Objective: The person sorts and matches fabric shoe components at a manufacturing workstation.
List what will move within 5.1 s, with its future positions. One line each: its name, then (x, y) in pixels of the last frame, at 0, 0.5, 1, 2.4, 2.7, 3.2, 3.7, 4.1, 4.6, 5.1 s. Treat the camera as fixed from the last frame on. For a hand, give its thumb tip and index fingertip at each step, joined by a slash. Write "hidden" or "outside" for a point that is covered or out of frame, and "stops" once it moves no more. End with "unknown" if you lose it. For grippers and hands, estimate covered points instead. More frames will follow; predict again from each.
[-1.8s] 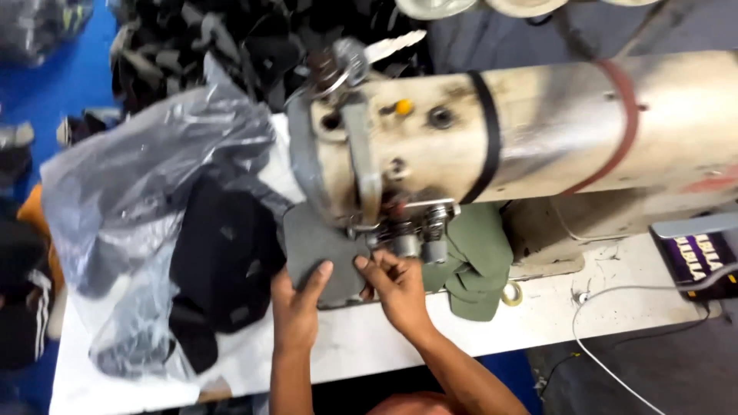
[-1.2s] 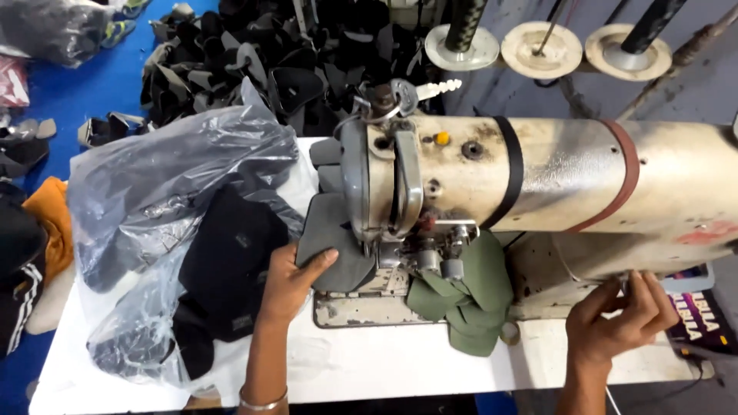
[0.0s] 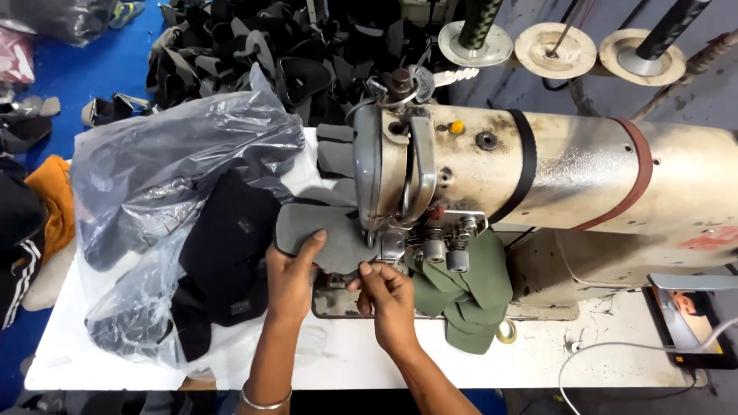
grey and black layered shoe piece: (323, 236) (331, 250) (355, 234) (344, 228) (344, 228) (344, 228) (344, 228) (344, 228) hidden hidden
green lining piece with grey back: hidden hidden hidden (439, 303) (398, 298) (381, 296) (343, 303) (347, 305) (346, 275) (337, 254)
black fabric shoe piece: hidden hidden hidden (261, 267) (393, 337) (382, 321) (294, 298) (302, 294) (305, 248) (303, 227)
left hand: (320, 233)/(320, 226) (331, 270)/(326, 261) (352, 271)/(345, 256) (232, 266)/(228, 252) (379, 326)/(380, 316) (373, 306)/(360, 297) (347, 315)/(354, 310) (351, 317)/(358, 310) (343, 259)/(341, 253) (333, 253)/(338, 245)
right hand: (366, 265)/(358, 283) (371, 268)/(362, 277) (624, 276)/(650, 274) (468, 295)/(464, 282) (426, 301)/(413, 291) (400, 308)/(393, 295) (398, 334)/(394, 296) (383, 311)/(382, 308) (379, 283)/(381, 293) (369, 263)/(369, 284)

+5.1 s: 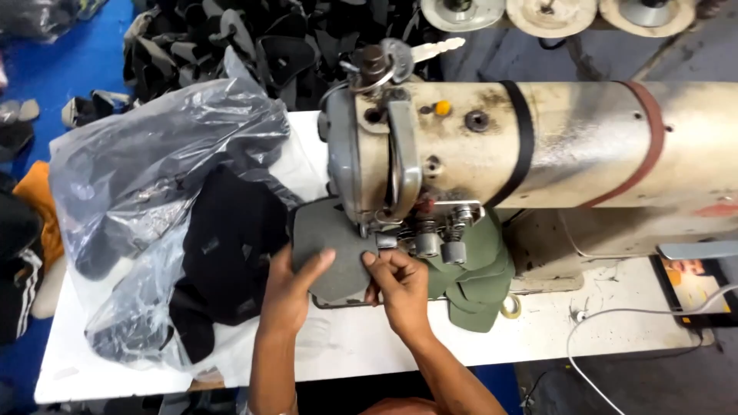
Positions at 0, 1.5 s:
green lining piece with grey back: (332, 250) (312, 246)
black fabric shoe piece: (295, 225) (270, 265)
right hand: (367, 256)/(369, 278) (359, 273)/(359, 290)

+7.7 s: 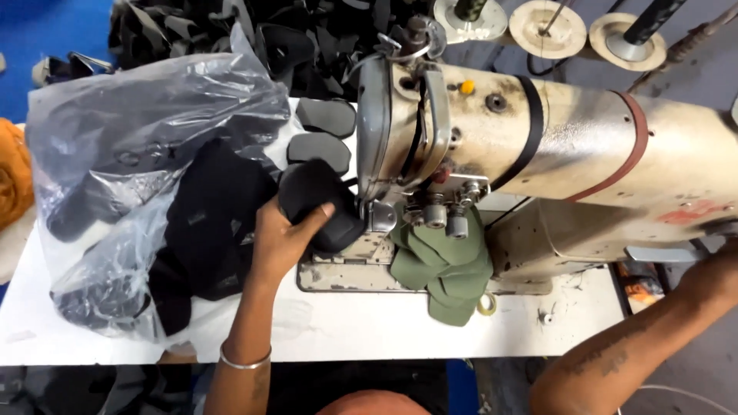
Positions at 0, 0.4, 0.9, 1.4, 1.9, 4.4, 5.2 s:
black shoe piece with green lining: (319, 205) (317, 232) (311, 233) (315, 238) (313, 228) (328, 187) hidden
left hand: (324, 210)/(316, 196) (318, 258)/(317, 254) (322, 249)/(324, 240) (329, 251)/(328, 247) (332, 242)/(329, 232) (338, 202)/(321, 174) (319, 279)/(316, 273)
right hand: outside/(727, 221) (733, 247)/(717, 229) (461, 284)/(475, 272) (587, 255)/(625, 250) (606, 251)/(626, 251) (736, 274)/outside (481, 255)/(511, 246)

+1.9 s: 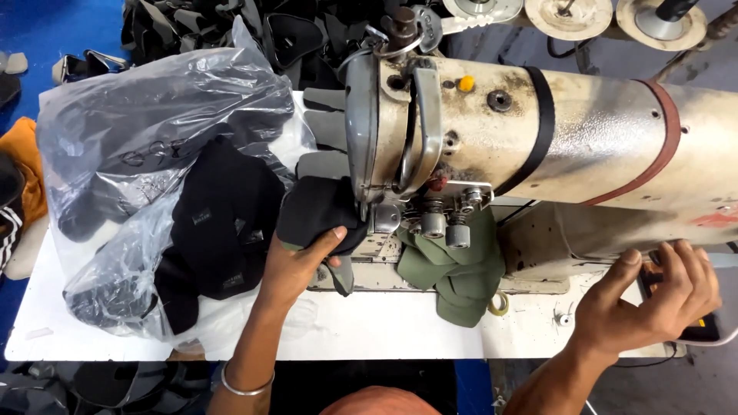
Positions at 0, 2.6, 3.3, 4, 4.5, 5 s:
black shoe piece with green lining: (321, 216) (339, 171) hidden hidden hidden hidden
green lining piece with grey back: hidden hidden (494, 232) (442, 292) (395, 306) (397, 288)
black fabric shoe piece: hidden hidden hidden (238, 262) (165, 284) (385, 320)
left hand: (340, 230)/(338, 220) (348, 187)/(332, 158) (329, 266)/(325, 260) (231, 237)/(222, 225) (170, 280)/(162, 277) (377, 301)/(374, 294)
right hand: (637, 247)/(660, 247) outside (496, 244)/(529, 235) (462, 287)/(469, 280) (419, 297)/(418, 280) (417, 296)/(413, 309)

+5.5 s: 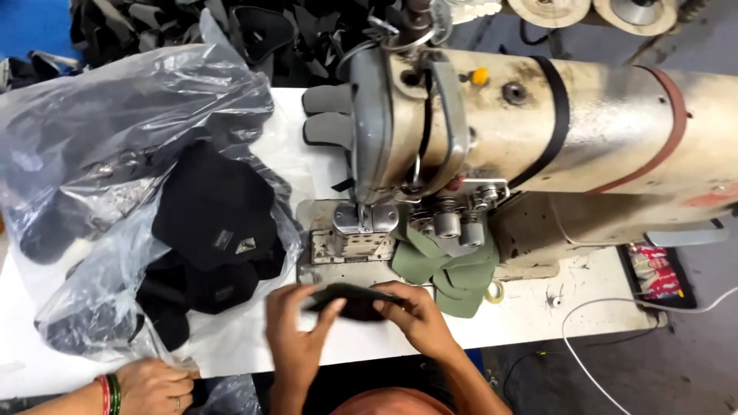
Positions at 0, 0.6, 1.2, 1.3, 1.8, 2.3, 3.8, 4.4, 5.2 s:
green lining piece with grey back: (355, 295) (332, 304) (334, 266) (339, 252) (344, 233) (343, 216) (302, 228) (317, 241) (311, 224)
black fabric shoe piece: (355, 304) (286, 298) (289, 242) (292, 219) (284, 209) (292, 195) (252, 221) (274, 265) hidden
left hand: (337, 305)/(318, 293) (344, 316)/(348, 315) (329, 247)/(330, 240) (329, 228)/(329, 224) (315, 243)/(319, 233) (323, 227)/(322, 235) (305, 224)/(303, 215) (313, 255)/(310, 250) (297, 214)/(310, 199)
right hand: (378, 309)/(368, 300) (398, 314)/(391, 277) (376, 274)/(382, 287) (373, 264)/(385, 284) (377, 254)/(376, 258) (619, 258)/(644, 252) (362, 253)/(351, 265) (366, 254)/(358, 257) (579, 242)/(596, 232)

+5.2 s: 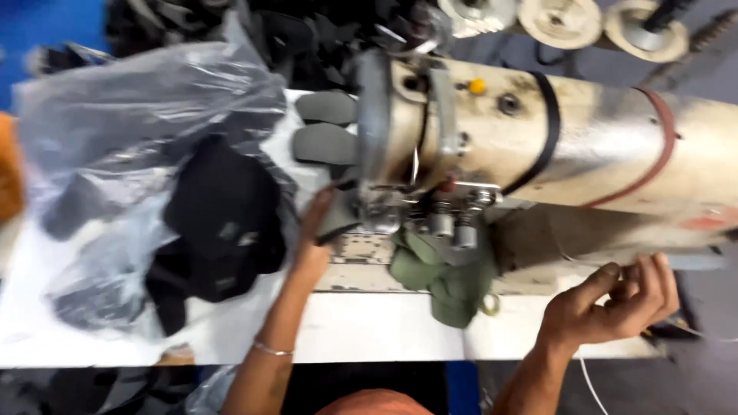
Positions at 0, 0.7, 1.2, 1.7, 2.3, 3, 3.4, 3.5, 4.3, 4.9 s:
green lining piece with grey back: (340, 212) (357, 210) (357, 210) (357, 210) (357, 210) hidden hidden hidden hidden hidden
green lining piece with grey back: (481, 244) (482, 237) (406, 305) (399, 289) (353, 294) (356, 239) (349, 228) (351, 222) (355, 215) (332, 217)
black fabric shoe piece: (221, 198) (254, 193) (374, 352) (400, 308) (400, 274) (353, 197) hidden hidden hidden (311, 227)
left hand: (324, 204)/(338, 191) (266, 242)/(258, 207) (351, 318)/(360, 300) (396, 308)/(383, 279) (362, 298)/(361, 281) (359, 209)/(356, 201) (348, 236)/(351, 230) (348, 234)/(351, 230) (361, 228)/(362, 224) (351, 226)/(346, 224)
right hand: (603, 264)/(622, 256) (509, 271)/(508, 255) (430, 288)/(428, 280) (411, 303)/(400, 291) (404, 299)/(402, 294) (388, 257)/(399, 280) (378, 248)/(381, 270) (398, 253)/(394, 256) (505, 284)/(509, 278) (372, 251)/(373, 270)

